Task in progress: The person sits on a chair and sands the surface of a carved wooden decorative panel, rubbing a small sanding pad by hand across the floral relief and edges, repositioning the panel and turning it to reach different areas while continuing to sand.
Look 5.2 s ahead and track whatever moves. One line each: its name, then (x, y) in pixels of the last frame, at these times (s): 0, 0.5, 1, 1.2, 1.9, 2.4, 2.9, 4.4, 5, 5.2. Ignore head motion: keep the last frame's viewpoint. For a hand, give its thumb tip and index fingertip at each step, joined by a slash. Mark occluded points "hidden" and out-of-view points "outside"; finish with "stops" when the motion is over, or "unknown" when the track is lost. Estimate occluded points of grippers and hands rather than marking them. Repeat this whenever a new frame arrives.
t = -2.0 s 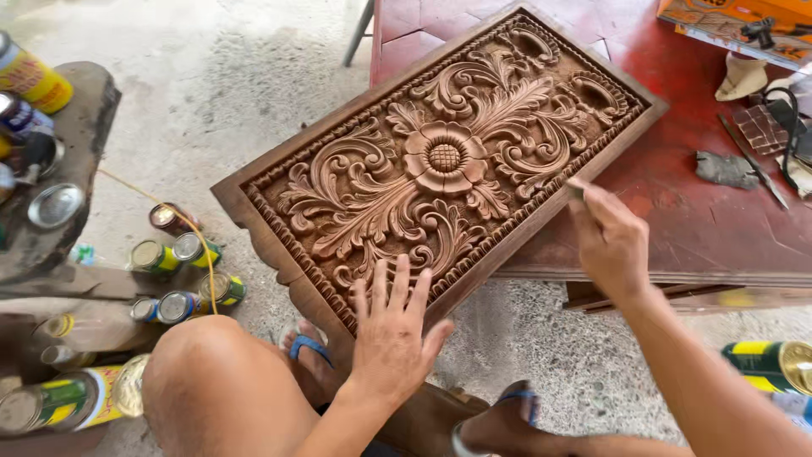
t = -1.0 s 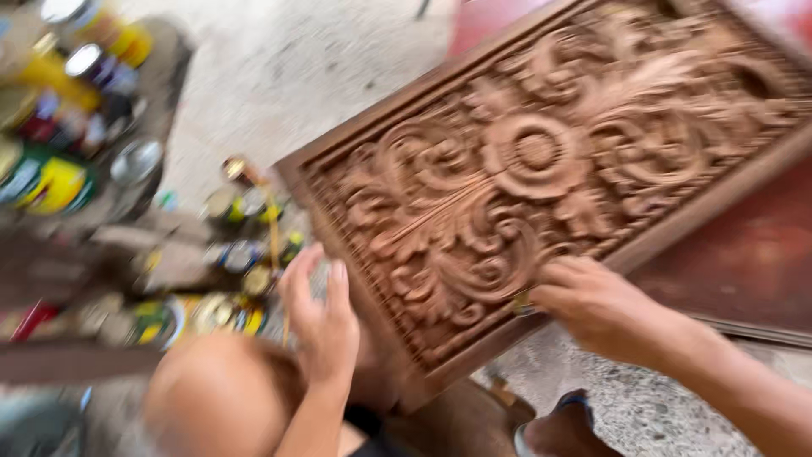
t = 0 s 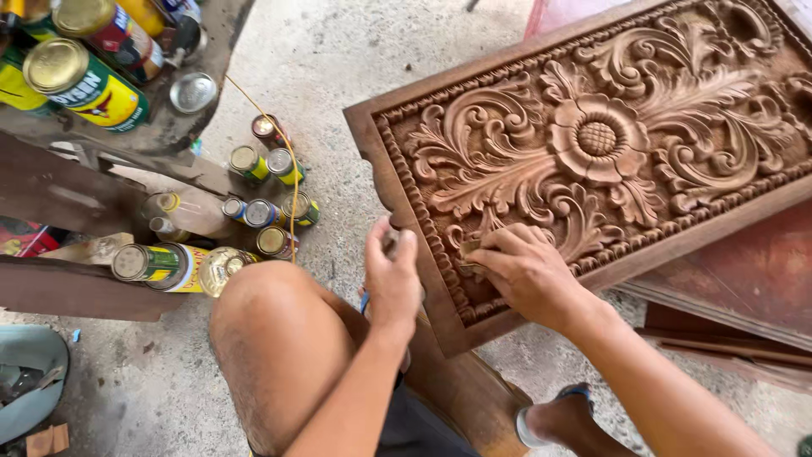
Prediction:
carved wooden panel: (594, 140) (587, 140) (587, 140) (587, 140) (592, 137) (597, 139) (612, 137) stops
small folded sanding pad: (471, 251) (473, 261) (502, 242) (518, 232) (507, 233) (480, 266) (533, 223) (455, 265) (474, 284) (460, 247)
right hand: (495, 272)/(476, 260) (510, 271)/(481, 261) (533, 257)/(473, 239) (511, 282)/(480, 235) (513, 266)/(475, 241) (497, 277)/(481, 262) (537, 177)/(521, 186) (584, 251)/(604, 203) (586, 251)/(607, 205) (590, 249)/(612, 201)

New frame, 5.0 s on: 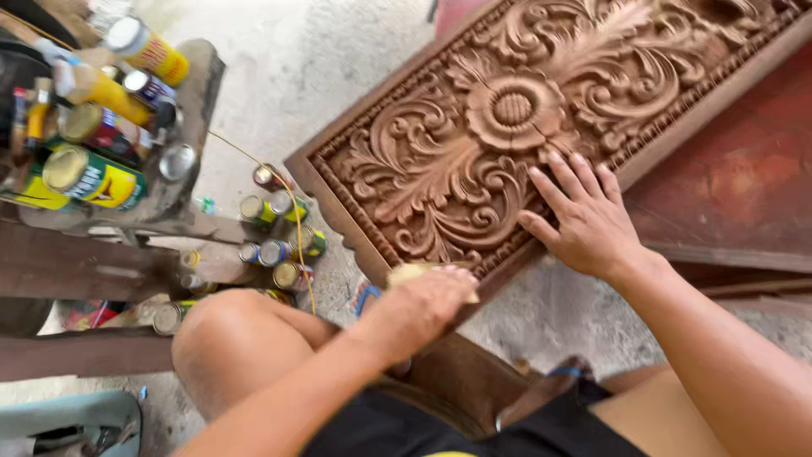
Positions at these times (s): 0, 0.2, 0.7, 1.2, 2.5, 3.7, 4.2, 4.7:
small folded sanding pad: (414, 274) (390, 244) (397, 240) hidden hidden hidden (369, 222) (377, 207)
left hand: (455, 296)/(476, 268) (437, 263)/(450, 228) (451, 245)/(450, 227) (429, 230)/(438, 206) (419, 223)/(437, 217) (384, 220)/(391, 209) (411, 232)/(424, 195) (408, 255)/(404, 245)

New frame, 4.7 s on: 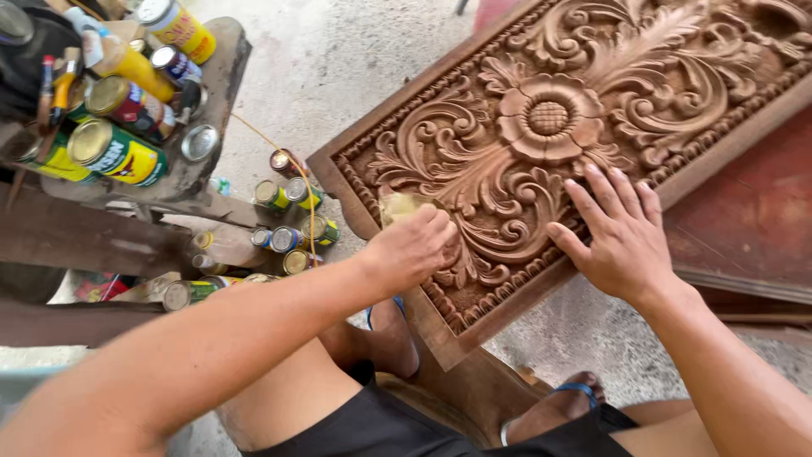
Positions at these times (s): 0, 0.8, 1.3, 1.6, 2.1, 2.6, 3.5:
carved wooden panel: (548, 121) (548, 115) (550, 81) (550, 81) (562, 85) (570, 80) (561, 78)
small folded sanding pad: (400, 208) (439, 300) (567, 294) (561, 270) (558, 240) (565, 225) (562, 220)
left hand: (428, 259)/(424, 249) (434, 276)/(441, 271) (552, 270)/(571, 277) (563, 239)/(562, 240) (446, 182)/(419, 116) stops
right hand: (556, 231)/(576, 182) (577, 234)/(616, 187) (648, 236)/(613, 232) (613, 237)/(567, 216) (560, 270)/(536, 237) (619, 269)/(556, 242) (540, 222)/(545, 216)

